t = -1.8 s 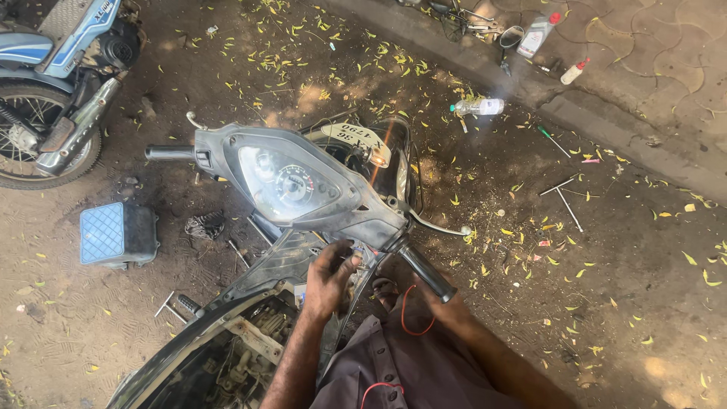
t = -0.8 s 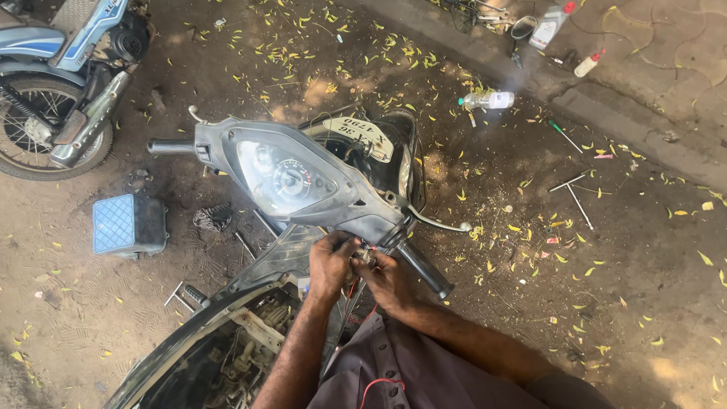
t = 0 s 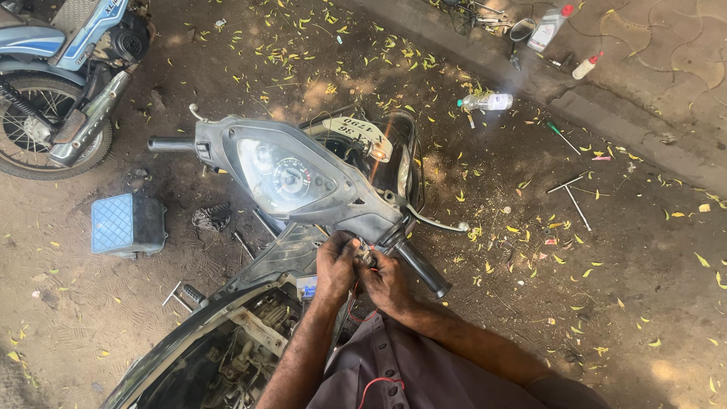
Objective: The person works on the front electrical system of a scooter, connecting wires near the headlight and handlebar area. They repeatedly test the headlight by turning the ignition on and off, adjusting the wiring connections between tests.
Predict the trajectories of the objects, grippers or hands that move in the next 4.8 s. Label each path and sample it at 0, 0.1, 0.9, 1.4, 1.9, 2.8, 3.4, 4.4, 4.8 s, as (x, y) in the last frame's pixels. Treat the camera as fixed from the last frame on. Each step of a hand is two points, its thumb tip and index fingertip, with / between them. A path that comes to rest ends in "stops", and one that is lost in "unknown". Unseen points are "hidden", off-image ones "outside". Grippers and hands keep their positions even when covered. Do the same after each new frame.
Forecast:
left hand: (356, 242)/(357, 247) (356, 243)/(357, 246) (354, 241)/(358, 243) (355, 242)/(362, 239) (348, 258)/(346, 243) (353, 239)/(355, 243) stops
right hand: (359, 263)/(357, 265) (358, 262)/(357, 263) (358, 262)/(358, 258) (359, 260)/(363, 260) (366, 270)/(365, 250) (359, 261)/(358, 263) stops

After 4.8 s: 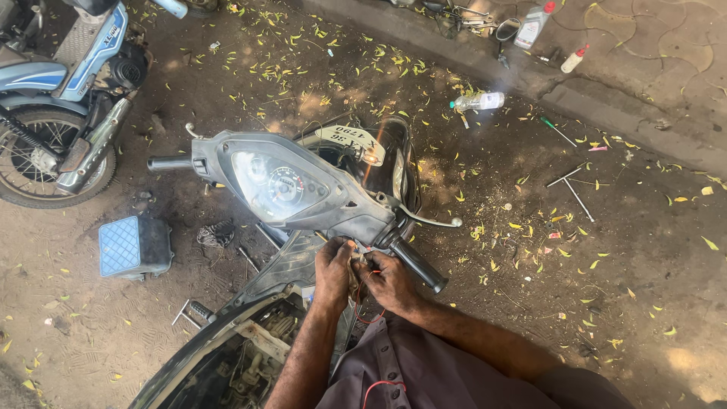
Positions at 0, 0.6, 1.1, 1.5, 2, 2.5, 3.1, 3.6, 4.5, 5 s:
red wire: (359, 294) (356, 296) (357, 296) (358, 289) (356, 310) (361, 307) (364, 317) (367, 311) (427, 311) (499, 263)
black switch connector with wiring harness: (358, 254) (355, 256) (356, 257) (355, 260) (359, 260) (359, 261) (358, 263) (354, 267) (349, 284) (352, 282)
left hand: (349, 245)/(356, 244) (348, 245)/(354, 246) (349, 244)/(354, 243) (350, 244)/(351, 250) (355, 248)/(356, 255) (355, 245)/(358, 249) (351, 245)/(357, 245) (348, 247)/(352, 250) (340, 269)/(343, 264) (339, 265)/(341, 263)
right hand: (357, 266)/(361, 268) (355, 266)/(360, 267) (355, 267)/(357, 266) (355, 263)/(354, 272) (358, 267)/(360, 277) (359, 267)/(359, 270) (357, 278)/(356, 264) (368, 286)/(361, 273) (406, 285)/(403, 284) (483, 238)/(481, 240)

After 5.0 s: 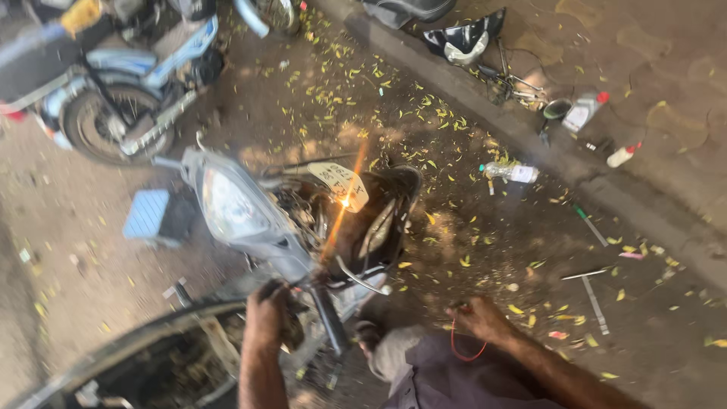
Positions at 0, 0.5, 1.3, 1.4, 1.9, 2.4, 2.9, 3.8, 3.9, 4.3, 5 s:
red wire: (453, 341) (454, 293) (363, 297) (363, 303) (364, 304) (347, 280) (343, 277) (342, 279) (342, 281) (345, 272) (347, 271)
black switch connector with wiring harness: (291, 304) (300, 300) hidden hidden hidden hidden (326, 328) (328, 334) stops
left hand: (284, 285)/(291, 283) (299, 285)/(306, 287) (304, 316)/(302, 298) (307, 312)/(304, 294) (312, 314)/(312, 305) (315, 307)/(303, 302) stops
right hand: (446, 310)/(447, 309) (446, 265)/(442, 266) (359, 278)/(339, 279) (348, 286)/(333, 287) (337, 286)/(332, 292) (344, 287)/(333, 287) (339, 287)/(335, 289) (339, 285)/(337, 287) (338, 287)/(338, 289) (341, 272)/(333, 271) (348, 268)/(342, 267)

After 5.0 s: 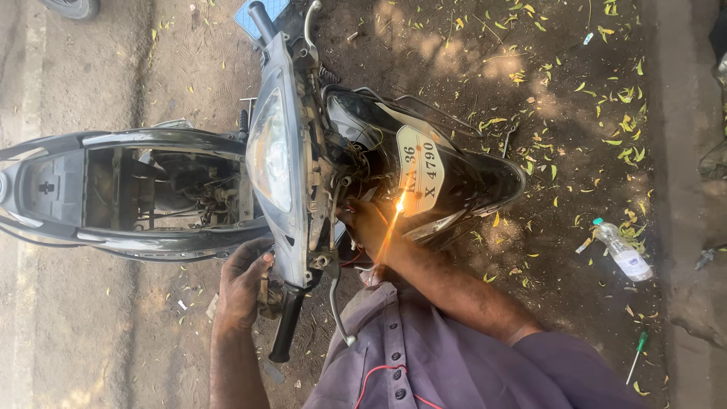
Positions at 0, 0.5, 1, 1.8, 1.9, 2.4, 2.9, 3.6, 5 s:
red wire: (334, 225) (337, 224) (323, 212) (325, 211) (329, 214) (334, 212) hidden hidden hidden
black switch connector with wiring harness: (268, 286) (270, 288) (268, 286) (267, 282) (269, 282) (272, 271) (269, 262) (284, 272) (283, 260)
left hand: (271, 256)/(269, 242) (274, 260)/(271, 246) (269, 257)/(267, 242) (267, 250)/(267, 237) (268, 249)/(266, 234) (270, 248)/(272, 236) (255, 247)/(254, 232) (267, 256)/(271, 245) (290, 260)/(284, 244)
right hand: (341, 220)/(339, 211) (332, 203)/(331, 205) (331, 202)/(330, 208) (319, 226)/(320, 222) (317, 229)/(317, 221) (322, 229)/(315, 212) (335, 199)/(325, 194) (376, 200)/(373, 186) (400, 202)/(399, 201)

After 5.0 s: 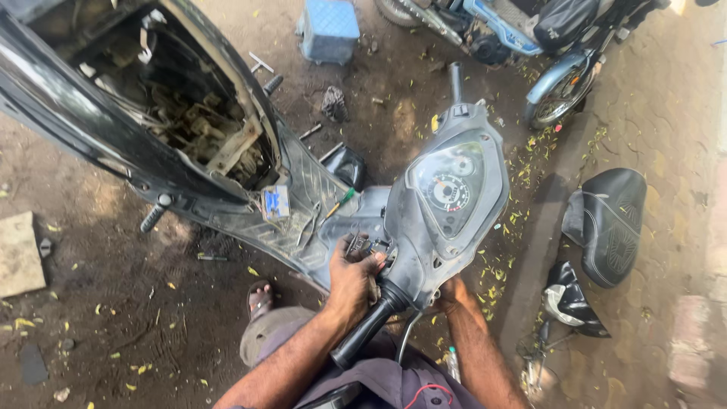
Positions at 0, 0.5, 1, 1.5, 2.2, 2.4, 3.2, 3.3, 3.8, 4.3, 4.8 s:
black switch connector with wiring harness: (360, 248) (369, 248) (379, 240) (372, 230) (364, 218) (364, 219) (358, 214) (359, 214) (373, 214) (372, 220) (376, 225)
left hand: (380, 254)/(365, 234) (386, 245)/(378, 224) (391, 256)/(387, 237) (391, 242)/(380, 228) (383, 229)/(377, 215) (383, 229)/(375, 215) (378, 227)/(373, 216) (378, 225)/(372, 215) (380, 221)/(380, 203) (366, 205)/(379, 204) (366, 210)/(383, 209)
right hand: (435, 258)/(420, 254) (432, 250)/(418, 240) (429, 247)/(415, 236) (421, 245)/(406, 236) (425, 232)/(410, 221) (427, 231)/(414, 215) (399, 259)/(391, 252) (402, 260)/(395, 252) (482, 295)/(428, 250) (408, 256)/(389, 248) (406, 258)/(403, 253)

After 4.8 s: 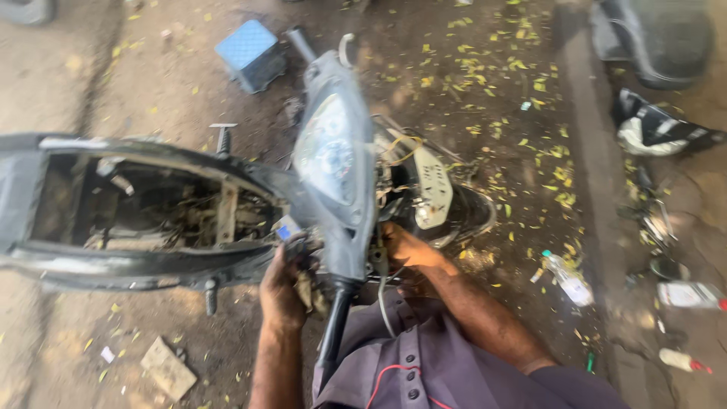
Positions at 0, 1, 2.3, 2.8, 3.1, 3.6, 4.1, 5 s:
left hand: (278, 250)/(299, 236) (278, 251)/(301, 251) (302, 250)/(316, 258) (300, 254)/(304, 251) (299, 241)/(302, 234) (295, 238)/(301, 233) (294, 241)/(309, 247) (293, 245)/(304, 237)

